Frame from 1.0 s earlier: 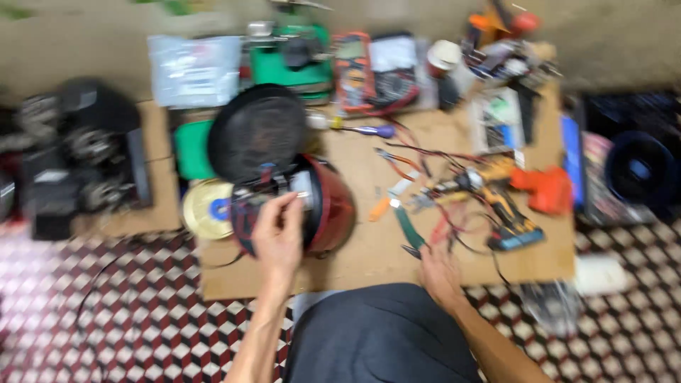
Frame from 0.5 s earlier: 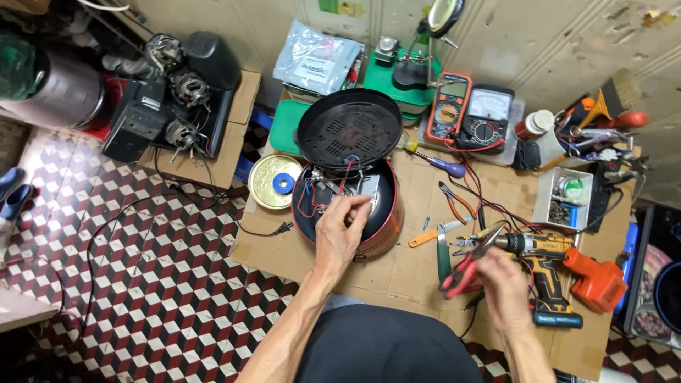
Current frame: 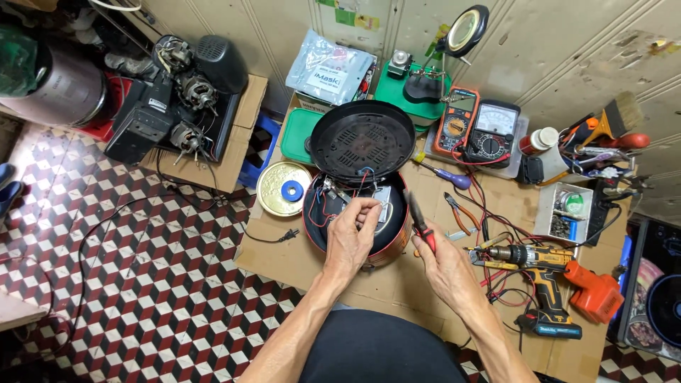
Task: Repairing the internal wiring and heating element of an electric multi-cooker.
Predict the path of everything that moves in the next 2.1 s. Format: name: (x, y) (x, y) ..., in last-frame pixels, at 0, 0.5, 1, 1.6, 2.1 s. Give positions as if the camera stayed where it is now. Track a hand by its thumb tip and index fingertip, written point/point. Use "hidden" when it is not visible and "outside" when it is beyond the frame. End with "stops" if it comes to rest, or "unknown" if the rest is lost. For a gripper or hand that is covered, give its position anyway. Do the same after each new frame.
red-handled pliers: (420, 222) (406, 220) stops
right hand: (418, 240)/(418, 220) (416, 240)/(412, 209) (417, 238)/(408, 202) (410, 239)/(406, 201) (399, 235)/(400, 207)

